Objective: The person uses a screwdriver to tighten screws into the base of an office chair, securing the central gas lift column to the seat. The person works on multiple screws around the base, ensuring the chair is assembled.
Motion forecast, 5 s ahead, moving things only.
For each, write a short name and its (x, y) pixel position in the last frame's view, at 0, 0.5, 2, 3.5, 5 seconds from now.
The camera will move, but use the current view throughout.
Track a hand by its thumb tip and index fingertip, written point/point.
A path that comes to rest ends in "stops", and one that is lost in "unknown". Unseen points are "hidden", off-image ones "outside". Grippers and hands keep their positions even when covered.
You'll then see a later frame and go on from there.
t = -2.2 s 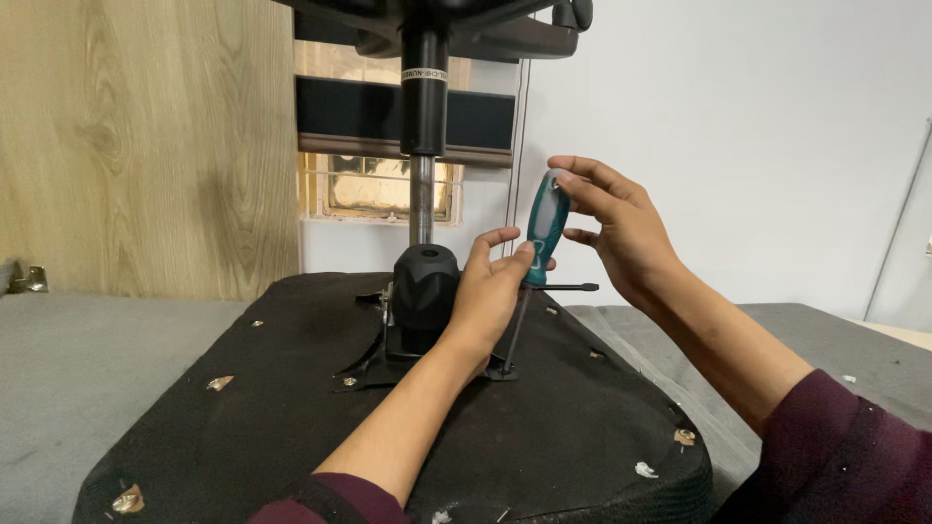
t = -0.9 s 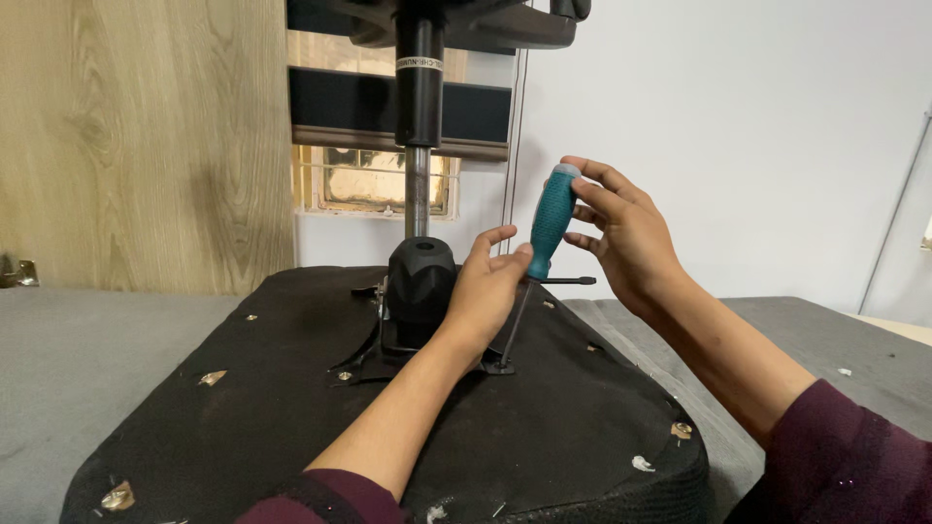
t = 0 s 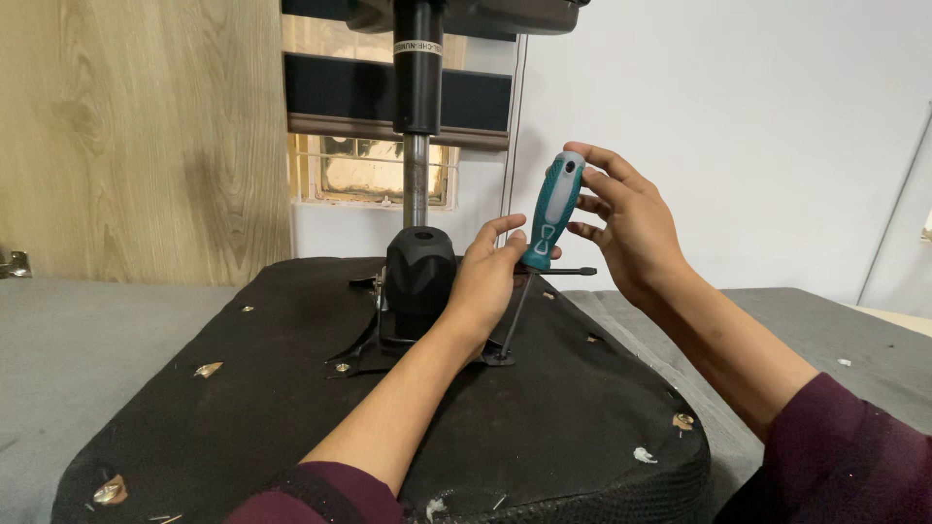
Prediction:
left hand: (518, 230)/(529, 217) (528, 239)/(529, 223) (539, 251)/(524, 221) (558, 258)/(528, 229) (526, 235)/(550, 237)
right hand: (586, 165)/(562, 153) (580, 175)/(560, 150) (587, 170)/(576, 156) stops

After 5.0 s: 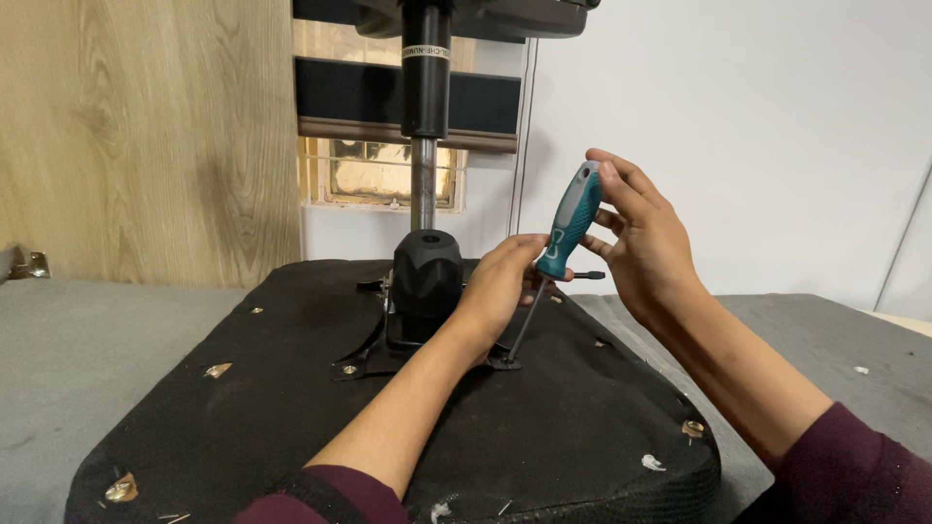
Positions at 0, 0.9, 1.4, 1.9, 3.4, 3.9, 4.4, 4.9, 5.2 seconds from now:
left hand: (532, 240)/(556, 242) (521, 249)/(552, 257) (521, 252)/(549, 259) (519, 250)/(548, 260) (524, 247)/(550, 262) stops

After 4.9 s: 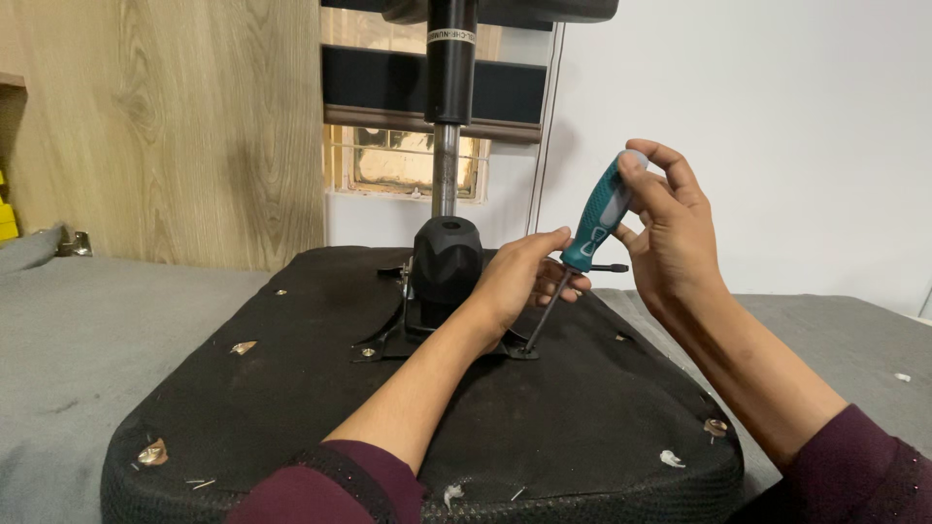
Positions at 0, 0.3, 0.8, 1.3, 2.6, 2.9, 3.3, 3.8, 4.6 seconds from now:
left hand: (560, 231)/(578, 255) (561, 231)/(576, 258) (560, 232)/(580, 256) (561, 230)/(579, 256) (565, 228)/(583, 259) (571, 229)/(597, 254) stops

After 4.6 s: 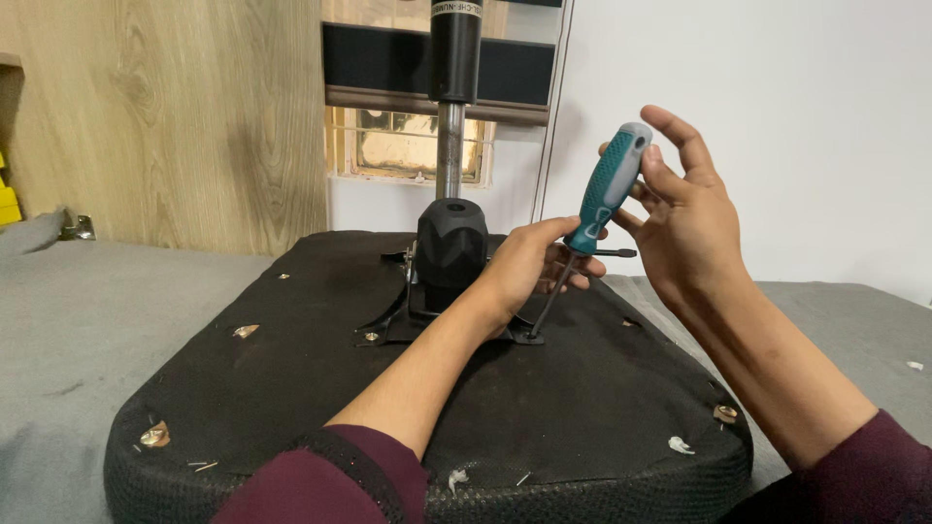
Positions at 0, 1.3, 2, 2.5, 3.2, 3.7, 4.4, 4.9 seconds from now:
left hand: (569, 218)/(604, 241) (575, 216)/(594, 253) (575, 217)/(597, 248) (576, 218)/(592, 249) (571, 219)/(588, 252) (567, 219)/(587, 248) (585, 223)/(595, 237) (576, 214)/(588, 221)
right hand: (649, 149)/(642, 119) (660, 150)/(639, 121) (663, 144)/(652, 115) (654, 144)/(634, 120) (649, 152)/(640, 120) (650, 151)/(638, 127) (640, 144)/(635, 119) (630, 149)/(619, 116)

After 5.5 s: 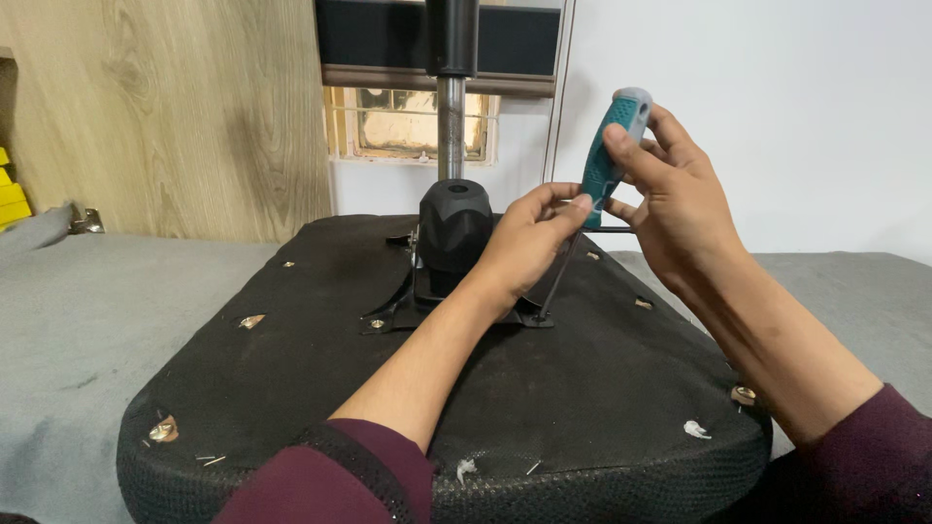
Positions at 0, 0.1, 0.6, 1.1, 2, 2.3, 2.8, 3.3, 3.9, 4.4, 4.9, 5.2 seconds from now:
teal and grey screwdriver: (594, 201) (586, 198) (585, 196) (573, 193) (572, 195) (570, 188) (579, 189) (575, 192) stops
left hand: (586, 196)/(593, 197) (601, 215)/(602, 224) (579, 199)/(573, 202) (562, 188)/(577, 197) (562, 196)/(576, 207) (577, 204)/(566, 208) (576, 201)/(562, 209) (566, 196)/(569, 217) (561, 188)/(579, 207) (567, 192)/(586, 204) (575, 196)/(576, 216) (562, 189)/(579, 206)
right hand: (615, 131)/(617, 102) (620, 131)/(620, 97) (620, 124)/(625, 95) (575, 163)/(561, 157) (584, 151)/(557, 178) (563, 163)/(555, 161) (574, 162)/(561, 172) (584, 155)/(563, 169) (614, 149)/(576, 164) (618, 146)/(575, 174) (583, 155)/(563, 166) (611, 149)/(575, 164)

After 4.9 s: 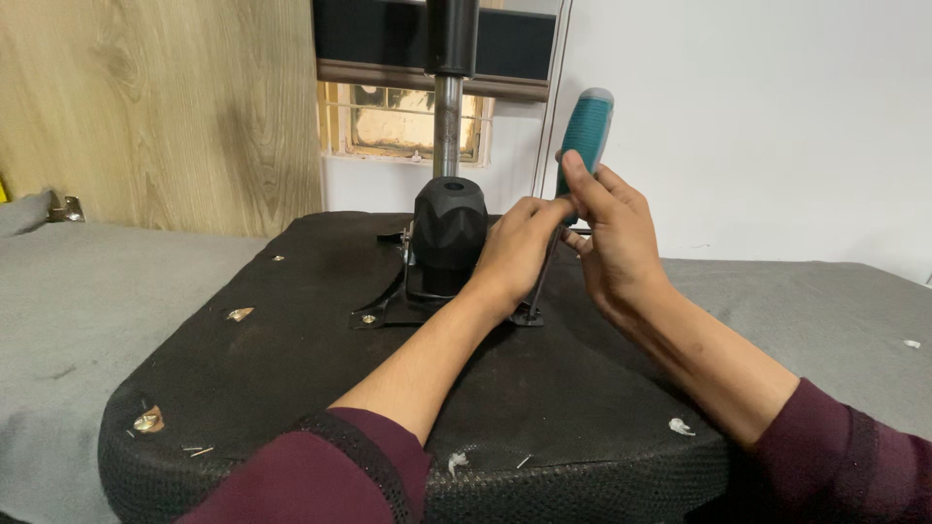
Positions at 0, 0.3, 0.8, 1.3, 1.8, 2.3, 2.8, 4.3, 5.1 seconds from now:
left hand: (563, 200)/(564, 219) (551, 192)/(567, 210) (572, 200)/(564, 227) (573, 199)/(561, 218) (553, 194)/(570, 202) (555, 190)/(579, 208) (549, 196)/(565, 210) stops
right hand: (573, 160)/(553, 170) (600, 155)/(564, 168) (600, 149)/(566, 164) (602, 155)/(566, 163) (582, 162)/(560, 166) (578, 160)/(568, 149) (583, 165)/(559, 164) (585, 155)/(557, 167) (589, 149)/(566, 175)

